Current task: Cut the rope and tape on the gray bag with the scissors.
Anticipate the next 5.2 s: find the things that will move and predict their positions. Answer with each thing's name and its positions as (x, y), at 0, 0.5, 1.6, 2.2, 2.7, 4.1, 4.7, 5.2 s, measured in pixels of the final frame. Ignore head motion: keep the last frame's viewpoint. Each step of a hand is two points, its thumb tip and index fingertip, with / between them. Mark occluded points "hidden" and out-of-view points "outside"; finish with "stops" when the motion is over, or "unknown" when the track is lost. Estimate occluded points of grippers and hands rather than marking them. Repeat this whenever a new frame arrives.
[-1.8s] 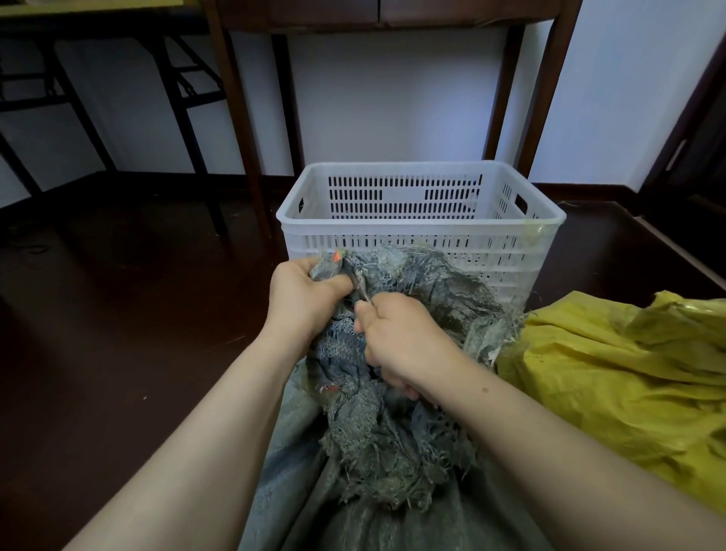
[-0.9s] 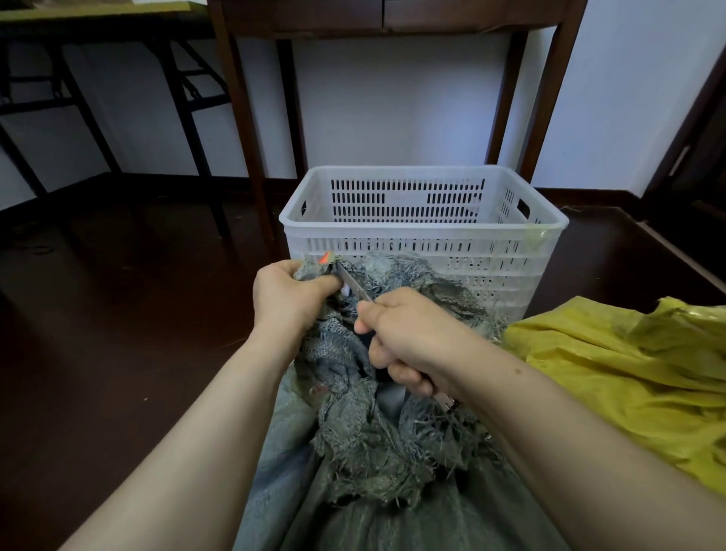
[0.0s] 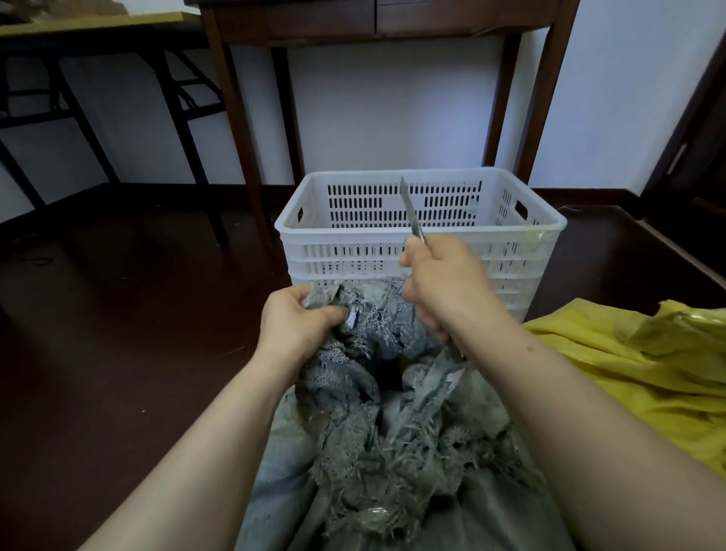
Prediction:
gray woven bag: (391, 443) (384, 445) (382, 450) (380, 446) (381, 446) (389, 453) (382, 446) (377, 439)
metal utility knife: (417, 231) (413, 290) (429, 261) (470, 254) (434, 237) (438, 244) (480, 247) (471, 212)
left hand: (348, 309)/(340, 303) (364, 307)/(359, 308) (368, 319)/(365, 310) (337, 310)/(340, 302) (360, 279)/(356, 297) (385, 314)/(382, 282) (344, 278)/(327, 297) (281, 216)/(302, 247)
right hand: (406, 237)/(398, 266) (381, 303)/(400, 313) (383, 290)/(405, 281) (429, 274)/(442, 272) (398, 263)/(418, 281) (403, 268)/(416, 273) (446, 275)/(449, 269) (433, 239)/(421, 237)

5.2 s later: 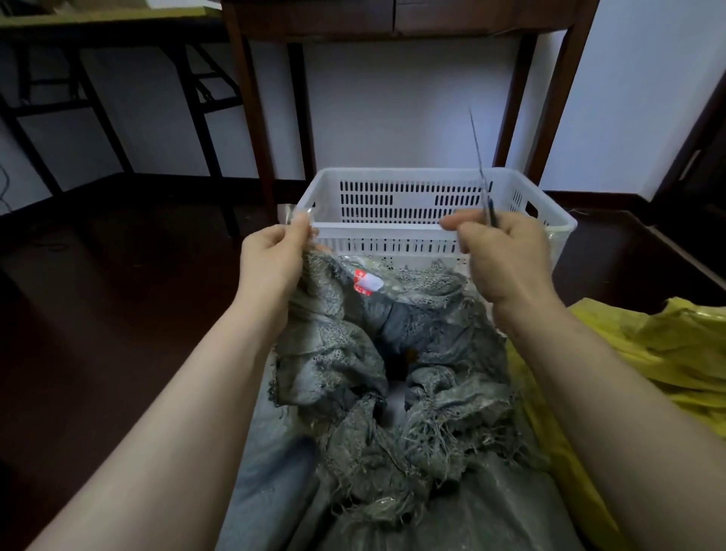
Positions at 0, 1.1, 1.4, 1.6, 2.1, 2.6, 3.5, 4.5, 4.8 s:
gray woven bag: (391, 420) (397, 415) (390, 415) (385, 414) (398, 425) (404, 435) (372, 447) stops
metal utility knife: (489, 208) (504, 214) (475, 263) (486, 245) (447, 258) (437, 250) (502, 215) (425, 328) (417, 306)
strip of yellowish clear tape: hidden hidden hidden hidden hidden hidden (214, 362) (272, 363) (295, 363)
left hand: (307, 207)/(325, 237) (362, 263)/(362, 258) (345, 257)/(349, 253) (322, 237)/(332, 246) (372, 256)/(369, 250) (336, 267)/(332, 263) (237, 317)/(233, 319) (332, 412)/(299, 392) (346, 324)/(322, 346)
right hand: (451, 232)/(439, 231) (441, 242)/(454, 215) (423, 288)/(453, 277) (443, 276)/(466, 271) (401, 293)/(413, 285) (392, 291)/(409, 285) (458, 310)/(470, 295) (375, 362)/(419, 342) (367, 334)/(375, 337)

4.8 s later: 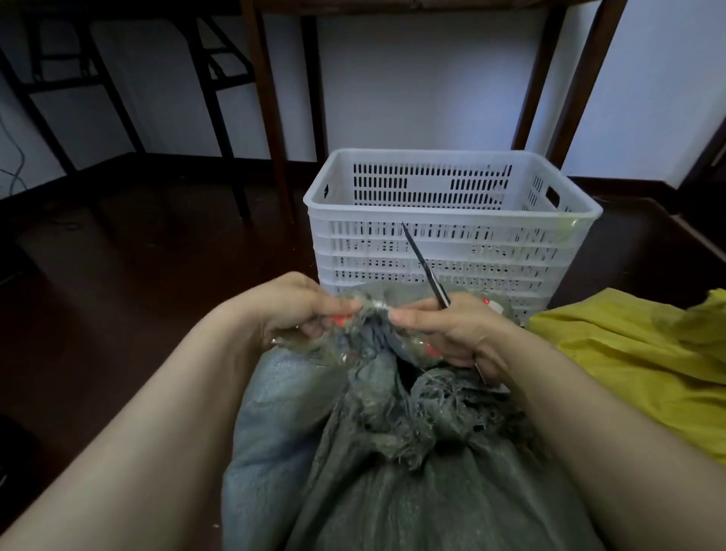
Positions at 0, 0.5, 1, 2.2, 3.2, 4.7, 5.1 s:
gray woven bag: (391, 437) (400, 443) (400, 433) (372, 431) (414, 413) stops
metal utility knife: (438, 292) (457, 279) (473, 238) (369, 286) (478, 216) outside hidden
strip of yellowish clear tape: (312, 347) (326, 338) (303, 326) (360, 333) (427, 267) outside hidden
left hand: (364, 309)/(339, 330) (385, 295)/(356, 330) (345, 298)/(341, 310) (312, 264)/(310, 297) (400, 234)/(428, 235) outside outside
right hand: (387, 320)/(392, 323) (417, 310)/(425, 306) (419, 270)/(422, 245) (353, 333)/(378, 332) (424, 233)/(434, 254) outside unknown

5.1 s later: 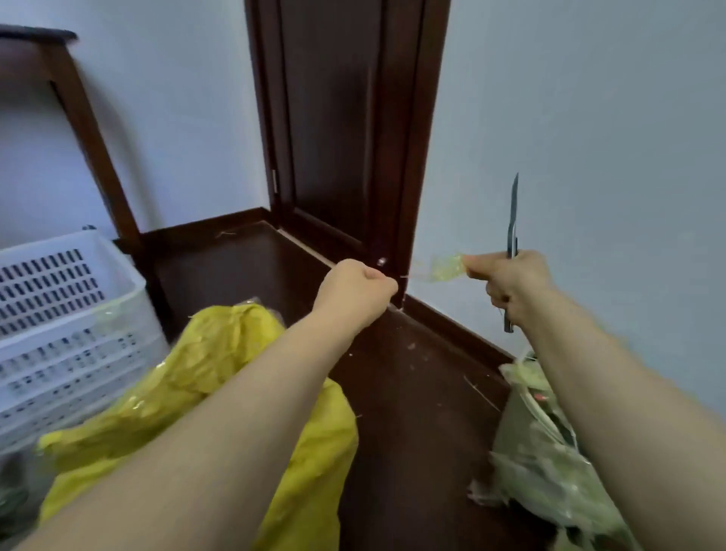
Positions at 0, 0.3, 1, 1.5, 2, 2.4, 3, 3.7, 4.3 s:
gray woven bag: (17, 494) (17, 494) (17, 494) outside outside outside outside outside outside
metal utility knife: (512, 250) (628, 296) (324, 245) outside outside outside outside outside outside
strip of yellowish clear tape: (442, 269) (554, 359) hidden hidden hidden hidden hidden hidden hidden
left hand: (391, 282)/(393, 297) (517, 327)/(517, 326) (265, 280)/(285, 266) outside outside outside outside outside outside
right hand: (464, 267)/(470, 269) (608, 330)/(608, 335) (306, 244)/(297, 248) outside outside outside outside outside outside

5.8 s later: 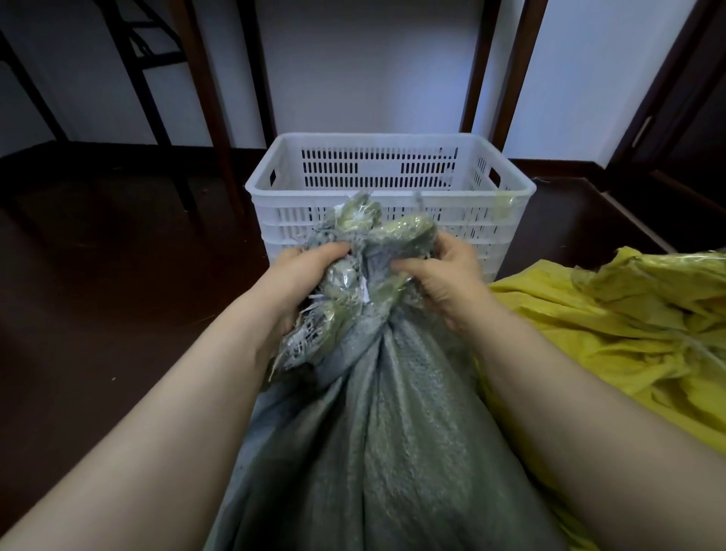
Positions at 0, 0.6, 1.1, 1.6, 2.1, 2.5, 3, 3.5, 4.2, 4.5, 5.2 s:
gray woven bag: (380, 409) (381, 405) (373, 378) (367, 379) (365, 377) (369, 379) (373, 380) (360, 391) (335, 368) (341, 360) (290, 384)
metal utility knife: hidden hidden hidden (455, 214) (400, 210) (399, 202) (410, 222) (409, 228) (369, 270) (363, 299) (409, 261)
left hand: (350, 242)/(337, 255) (337, 213)/(364, 248) (411, 296)/(381, 249) (334, 315)/(348, 279) (350, 253)/(336, 235) (346, 239)/(355, 246) (366, 233)/(344, 239) (317, 232)/(356, 264) (269, 301)/(268, 304) (270, 318)/(268, 320) (205, 350)/(188, 341)
right hand: (387, 269)/(401, 244) (374, 275)/(397, 248) (381, 240)/(365, 250) (432, 220)/(430, 235) (399, 210)/(391, 256) (366, 230)/(369, 190) (388, 208)/(374, 225) (346, 282)/(363, 259) (347, 299)/(360, 280) (347, 321)/(365, 294) (360, 314)/(385, 289)

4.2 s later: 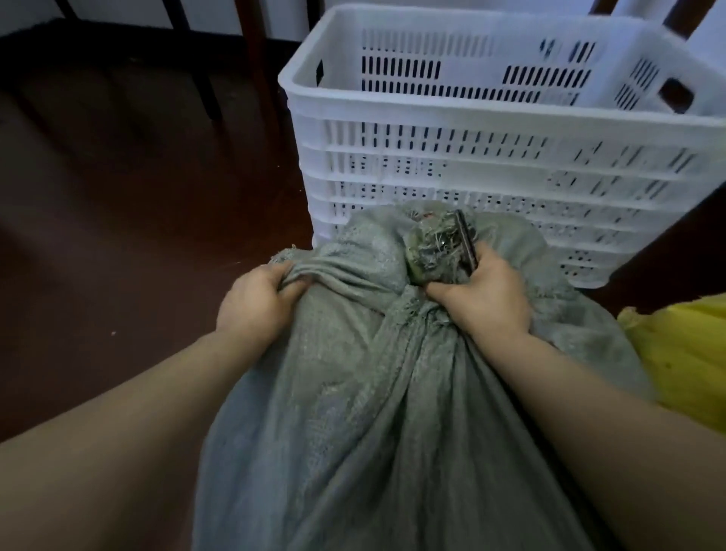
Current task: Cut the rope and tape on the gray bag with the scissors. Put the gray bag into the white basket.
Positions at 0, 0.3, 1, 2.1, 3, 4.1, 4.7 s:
gray woven bag: (397, 386) (409, 377) hidden hidden outside outside outside
metal utility knife: (466, 241) (448, 282) (724, 297) hidden hidden outside outside
left hand: (307, 272)/(304, 273) (307, 298)/(303, 300) unknown
right hand: (425, 283)/(449, 254) (420, 315)/(450, 274) (603, 480)/(624, 361) unknown

